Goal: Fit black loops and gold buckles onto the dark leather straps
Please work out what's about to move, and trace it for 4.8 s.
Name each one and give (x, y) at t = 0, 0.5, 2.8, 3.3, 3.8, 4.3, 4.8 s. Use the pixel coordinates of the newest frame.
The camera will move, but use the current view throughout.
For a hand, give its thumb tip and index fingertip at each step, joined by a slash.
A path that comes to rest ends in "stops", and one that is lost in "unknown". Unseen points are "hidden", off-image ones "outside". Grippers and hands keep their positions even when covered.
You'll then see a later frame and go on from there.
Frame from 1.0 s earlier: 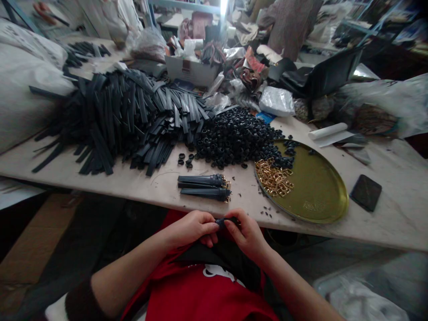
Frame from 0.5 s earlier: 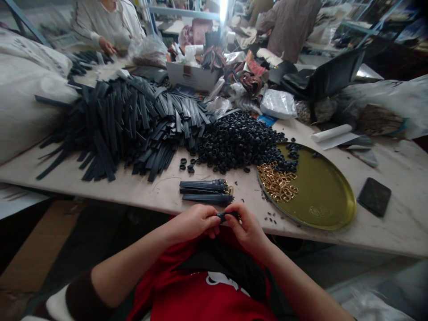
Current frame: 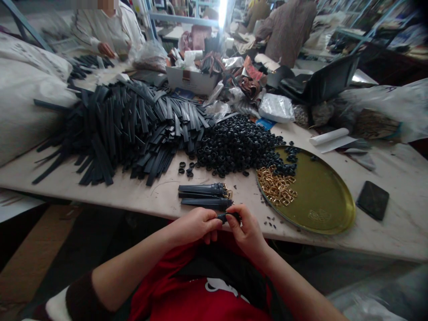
bundle of dark straps with gold buckles: (204, 195) (204, 195) outside hidden hidden hidden hidden
dark leather strap: hidden hidden hidden hidden hidden (141, 212) (221, 317)
left hand: (223, 222)/(219, 234) (222, 221)/(218, 231) outside unknown
right hand: (229, 217)/(228, 214) (231, 213)/(229, 212) (218, 207)/(225, 193) (215, 207)/(220, 194) (216, 210)/(220, 196) (219, 214)/(211, 206) (245, 255)/(248, 255)

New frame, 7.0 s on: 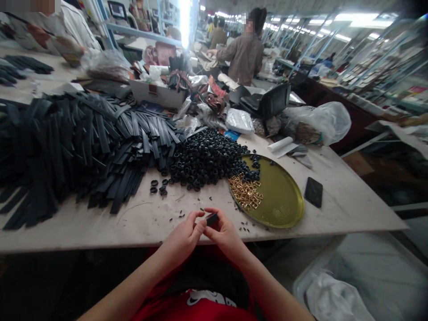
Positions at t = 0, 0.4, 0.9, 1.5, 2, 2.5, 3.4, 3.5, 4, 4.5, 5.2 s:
dark leather strap: (208, 221) (206, 210) (208, 209) (197, 216) (201, 216) (204, 222) (202, 227) stops
gold buckle: hidden hidden hidden (207, 217) (213, 211) (206, 220) (198, 228) (198, 228) (198, 228) (196, 228) (200, 233)
left hand: (205, 220)/(208, 216) (204, 210)/(203, 219) (210, 211)/(209, 216) (206, 218)/(203, 222) (201, 218)/(203, 225) (208, 225)/(207, 229) (203, 232)/(200, 237) (203, 232)/(199, 237) (202, 231)/(198, 238) (200, 233)/(197, 238) (201, 232)/(199, 241)
right hand: (203, 228)/(205, 211) (236, 190)/(236, 191) (235, 187)/(236, 191) (207, 224)/(210, 228) (215, 213)/(215, 208) (208, 221)/(209, 223) (202, 234)/(201, 227) (202, 236)/(201, 227) (203, 233)/(203, 226) (200, 235)/(199, 226) (203, 229)/(203, 230)

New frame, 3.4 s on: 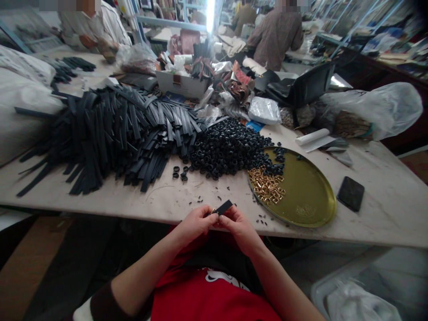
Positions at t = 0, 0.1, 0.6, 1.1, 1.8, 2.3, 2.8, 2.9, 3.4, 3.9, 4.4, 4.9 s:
dark leather strap: (219, 210) (219, 210) (218, 210) (217, 209) (218, 210) (223, 212) (224, 210) (219, 202) (223, 201) (221, 204) (216, 208) (213, 207)
small black loop: hidden hidden hidden hidden hidden hidden hidden hidden (268, 167) (234, 199) (224, 207) (223, 208)
left hand: (220, 215)/(216, 220) (219, 215)/(216, 220) (218, 214)/(214, 220) (217, 215)/(213, 220) (218, 215)/(215, 223) (220, 216)/(216, 225) (225, 210)/(225, 210) (224, 204)/(221, 210) (226, 201)/(221, 209) (225, 205)/(225, 212) (220, 211)/(224, 203) (221, 207)/(216, 205)
right hand: (219, 216)/(218, 211) (219, 218)/(218, 211) (220, 216)/(219, 210) (217, 217)/(217, 210) (220, 212)/(220, 214) (222, 215)/(225, 217) (232, 208)/(227, 210) (248, 193)/(244, 193) (265, 170)/(268, 171) (235, 201)/(237, 205) (226, 207)/(227, 207) (224, 207)/(220, 208)

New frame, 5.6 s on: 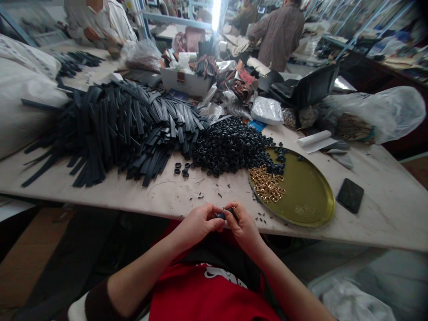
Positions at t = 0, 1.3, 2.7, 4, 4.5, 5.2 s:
dark leather strap: (218, 216) (206, 196) stops
dark leather strap: hidden hidden (205, 221) (202, 207) (217, 206) (218, 205)
gold buckle: (233, 211) hidden (234, 199) stops
small black loop: hidden hidden hidden (229, 183) (228, 197) (227, 200)
left hand: (222, 222)/(226, 216) (189, 167)/(189, 168) (214, 204)/(213, 206) (207, 207)/(214, 200) (216, 208)/(216, 214) (216, 206)/(216, 215)
right hand: (226, 213)/(225, 211) (222, 193)/(222, 191) (233, 182)/(230, 188) (231, 181)/(229, 178) (232, 194)/(231, 192) (227, 195)/(229, 201)

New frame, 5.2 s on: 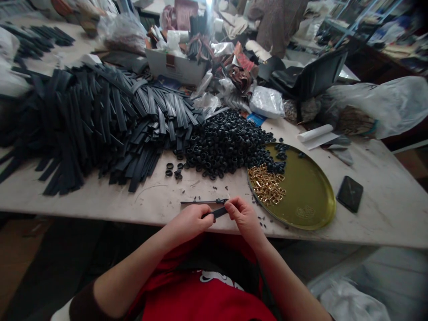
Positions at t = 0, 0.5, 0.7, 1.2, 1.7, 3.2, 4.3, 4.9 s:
dark leather strap: (215, 214) (224, 210) (215, 207) (226, 208) (222, 200) (220, 226) (219, 202) (217, 213)
gold buckle: hidden hidden hidden (265, 189) (230, 202) (216, 225) hidden hidden
small black loop: hidden hidden hidden hidden hidden hidden (257, 158) (229, 211)
left hand: (213, 216)/(213, 225) (222, 213)/(222, 206) (220, 209)/(217, 215) (234, 213)/(229, 218) (235, 204)/(229, 207) (222, 232)/(216, 240) (222, 203)/(218, 210) (223, 217)/(219, 223)
right hand: (226, 204)/(227, 209) (222, 213)/(221, 210) (252, 196)/(252, 196) (267, 190)/(266, 191) (233, 205)/(232, 195) (222, 230)/(225, 228) (255, 160)/(256, 162) (233, 210)/(230, 206)

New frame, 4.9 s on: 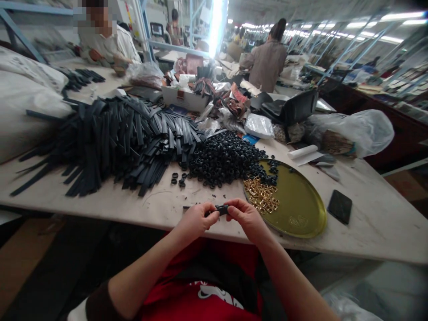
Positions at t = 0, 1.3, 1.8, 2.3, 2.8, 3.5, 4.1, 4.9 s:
dark leather strap: (215, 211) (208, 215) (210, 225) (216, 218) (216, 226) (212, 226) (202, 190) (205, 195)
small black loop: (225, 209) (215, 214) (216, 227) hidden hidden hidden hidden hidden
left hand: (220, 214)/(217, 221) (212, 218)/(213, 213) (215, 226)/(211, 225) (219, 227)/(220, 224) (218, 233)/(215, 244) (217, 227)/(214, 238) (172, 142)/(168, 144) (208, 220)/(204, 224)
right hand: (228, 207)/(226, 205) (227, 209)/(219, 216) (219, 223)/(219, 227) (221, 222)/(219, 222) (221, 227)/(217, 224) (219, 220)/(213, 220) (217, 194)/(215, 197) (220, 187)/(219, 188)

